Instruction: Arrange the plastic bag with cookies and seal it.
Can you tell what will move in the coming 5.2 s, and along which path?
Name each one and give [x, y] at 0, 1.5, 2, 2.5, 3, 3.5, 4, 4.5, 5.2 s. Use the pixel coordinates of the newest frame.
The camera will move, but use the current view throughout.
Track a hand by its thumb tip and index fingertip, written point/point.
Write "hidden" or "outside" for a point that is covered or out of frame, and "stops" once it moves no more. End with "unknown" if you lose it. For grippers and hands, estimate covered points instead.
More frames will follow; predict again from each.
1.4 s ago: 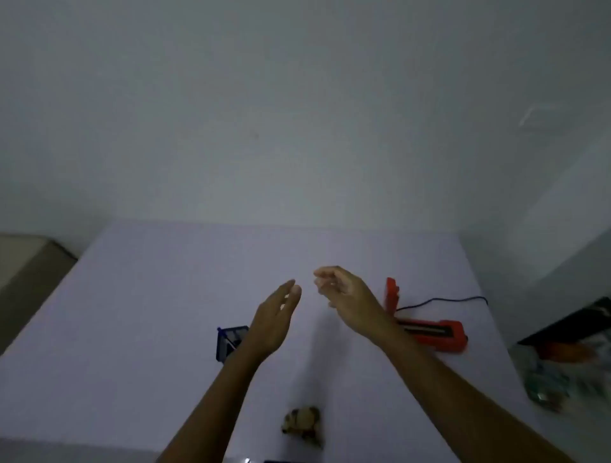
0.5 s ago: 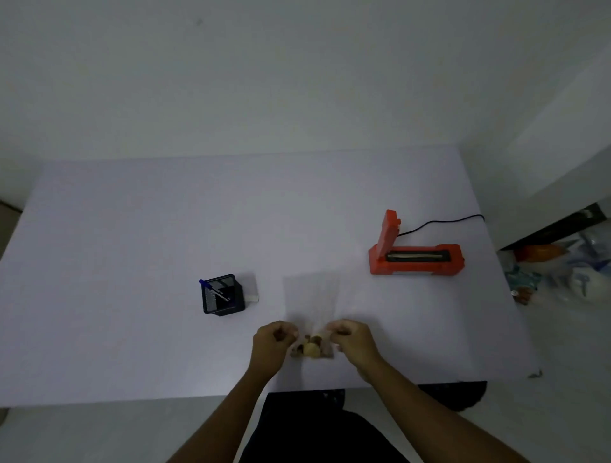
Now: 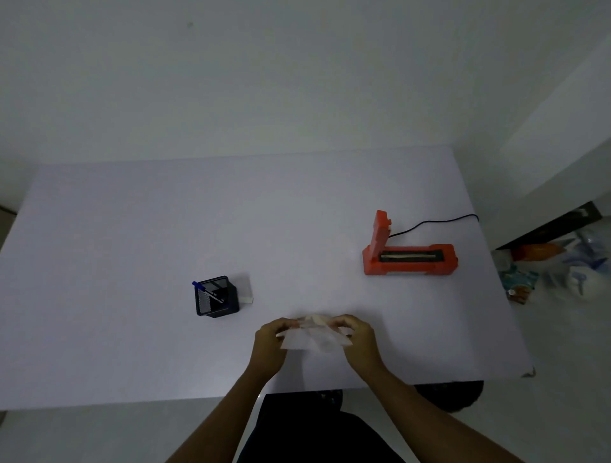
clear plastic bag of cookies: [315, 333] [307, 323] [308, 323] [308, 328] [310, 319] [312, 318] [310, 313] [307, 316] [303, 325]
left hand: [290, 339]/[297, 329] [287, 329]/[289, 334] [293, 342]/[291, 338] [291, 340]/[288, 344] [315, 350]/[309, 336] [334, 364]/[318, 332] [334, 370]/[315, 334] stops
right hand: [333, 334]/[329, 328] [325, 334]/[325, 337] [326, 330]/[326, 334] [323, 342]/[327, 347] [317, 341]/[321, 345] [341, 315]/[336, 326] [309, 316]/[299, 322] [330, 264]/[321, 264] [298, 301]/[287, 308]

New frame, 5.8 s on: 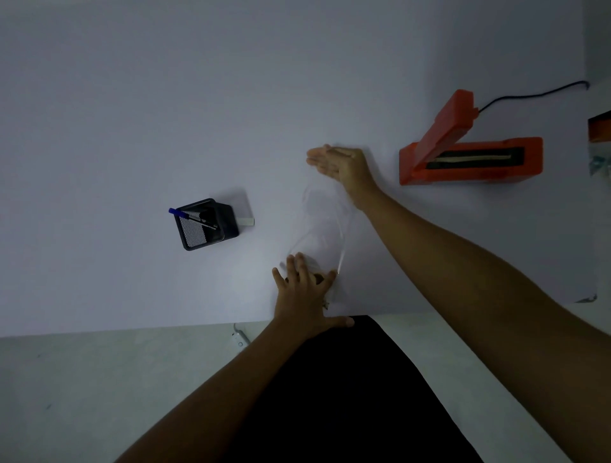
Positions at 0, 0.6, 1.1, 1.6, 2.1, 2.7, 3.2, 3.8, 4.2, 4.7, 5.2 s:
clear plastic bag of cookies: [317, 243] [321, 244] [321, 240] [320, 247] [319, 244] [326, 247] [322, 246] [385, 248] [488, 246] [497, 225] [491, 224]
left hand: [354, 322]/[333, 265] [351, 323]/[333, 263] [351, 324]/[333, 264] [352, 322]/[333, 264] [351, 324]/[333, 266] [352, 320]/[333, 266] [350, 288]/[328, 249] [373, 217]/[372, 229] [471, 208]/[469, 220] [463, 187]/[467, 189] [461, 188]/[461, 191]
right hand: [325, 150]/[311, 157] [332, 225]/[318, 232] [351, 164]/[335, 171] [307, 219]/[295, 228] [338, 152]/[324, 159] [333, 209]/[351, 181] [350, 219]/[343, 225] [427, 222]/[412, 239] [535, 199]/[514, 220] [518, 189]/[504, 195] [506, 195]/[496, 202]

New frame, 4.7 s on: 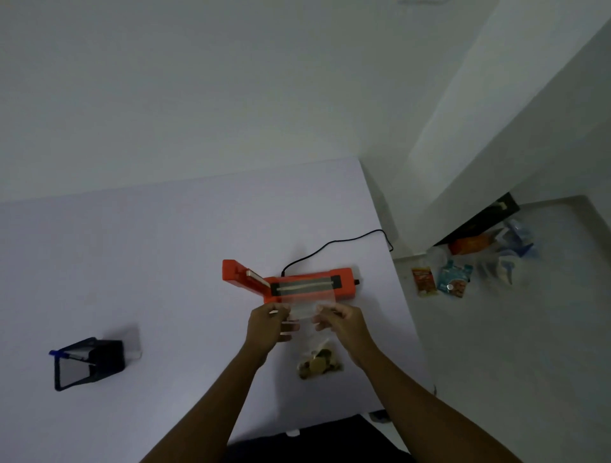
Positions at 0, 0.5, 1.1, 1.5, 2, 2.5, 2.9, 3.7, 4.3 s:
left hand: [286, 309]/[291, 311] [291, 310]/[294, 312] [283, 305]/[289, 311] [239, 292]/[237, 287] [270, 289]/[270, 268] [290, 288]/[295, 269] [297, 286]/[303, 272] [303, 285]/[302, 282] [310, 282]/[300, 276]
right hand: [321, 308]/[318, 313] [319, 312]/[317, 318] [317, 315]/[319, 326] [316, 314]/[318, 325] [315, 314]/[316, 323] [315, 314]/[317, 323] [315, 315]/[318, 323] [315, 314]/[318, 322] [315, 313]/[315, 317]

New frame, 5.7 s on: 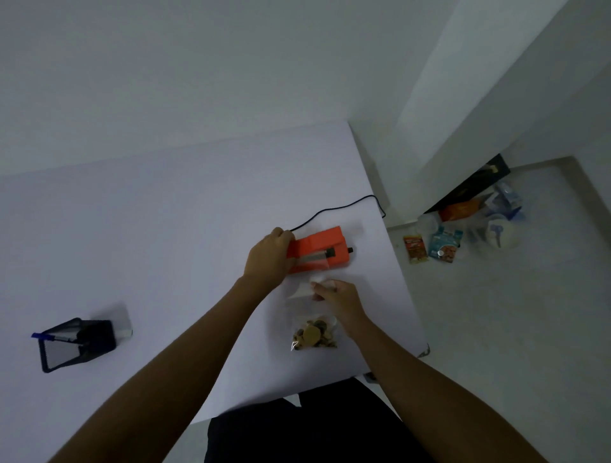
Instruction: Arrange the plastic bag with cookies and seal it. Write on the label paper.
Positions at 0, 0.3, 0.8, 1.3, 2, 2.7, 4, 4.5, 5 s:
clear plastic bag of cookies: [312, 312] [308, 310] [306, 310] [308, 303] [274, 307] [167, 339] [135, 345] stops
black mesh pen holder: [77, 344] [77, 344] [77, 344] [77, 344] [77, 344] [77, 344] [77, 344] [68, 336] [30, 329]
blue marker pen: [55, 338] [55, 338] [55, 338] [55, 338] [55, 338] [55, 338] [56, 341] [78, 327] [75, 315]
left hand: [296, 259]/[291, 244] [253, 262]/[244, 248] [255, 278]/[255, 293] [289, 268]/[295, 275] [244, 284]/[251, 286] [150, 344]/[150, 336] [28, 355]/[26, 367] [28, 357]/[14, 375] outside
right hand: [313, 284]/[314, 294] [315, 287]/[317, 298] [319, 287]/[318, 298] [326, 282]/[321, 291] [291, 308]/[288, 307] [189, 337]/[189, 335] [51, 350]/[43, 347] [64, 350]/[54, 342] [24, 337]/[16, 326]

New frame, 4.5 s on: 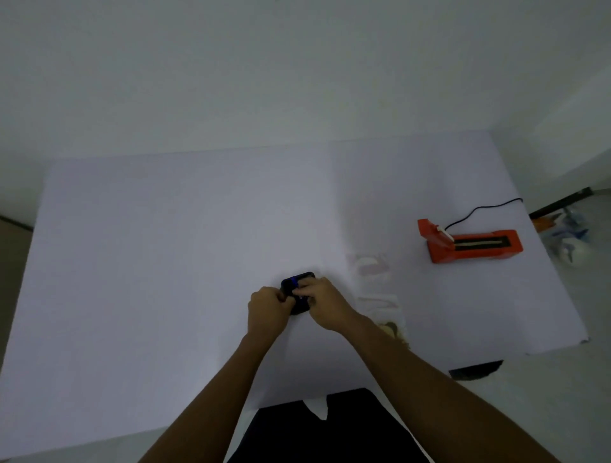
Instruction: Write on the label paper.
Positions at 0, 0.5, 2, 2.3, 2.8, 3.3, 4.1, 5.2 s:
black mesh pen holder: [298, 291] [267, 282] [262, 285] stops
blue marker pen: [298, 285] [342, 269] [330, 294] [343, 299] [357, 301] [331, 325] [361, 308] [360, 294]
small blue pen cap: hidden [318, 270] [300, 304] [293, 309] [282, 316] [272, 323] stops
left hand: [289, 302]/[283, 315] [252, 289]/[247, 302] [308, 300]/[309, 304] [322, 311]/[310, 333] [265, 330]/[265, 339] [268, 324]/[267, 334] [316, 314]/[315, 307] [316, 304]/[310, 292]
right hand: [308, 301]/[293, 294] [321, 280]/[318, 270] [333, 270]/[325, 294] [341, 284]/[346, 296] [355, 283]/[352, 300] [326, 305]/[323, 326] [357, 294]/[346, 305] [353, 288]/[348, 289]

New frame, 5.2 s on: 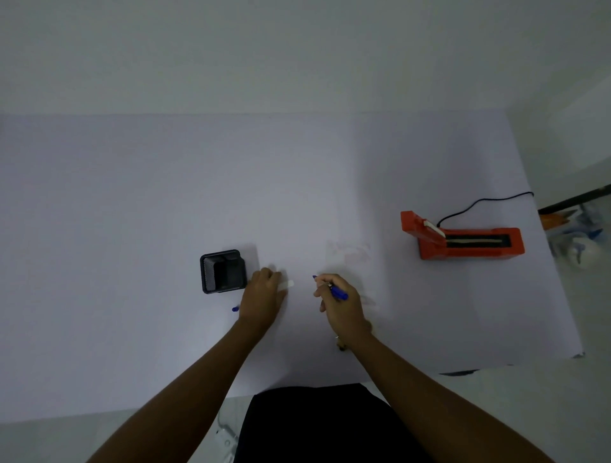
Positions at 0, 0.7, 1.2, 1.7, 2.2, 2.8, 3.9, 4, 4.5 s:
blue marker pen: [331, 288] [310, 284] [308, 288] [303, 282] [289, 296] [297, 293] [294, 297] stops
left hand: [284, 294]/[279, 282] [277, 294]/[273, 290] [276, 292]/[273, 295] [278, 295]/[277, 302] [278, 307]/[280, 302] [275, 296]/[277, 303] stops
right hand: [322, 283]/[316, 282] [297, 280]/[295, 285] [296, 283]/[294, 286] [296, 272]/[286, 275] [275, 282]/[274, 283] [285, 283]/[290, 299] stops

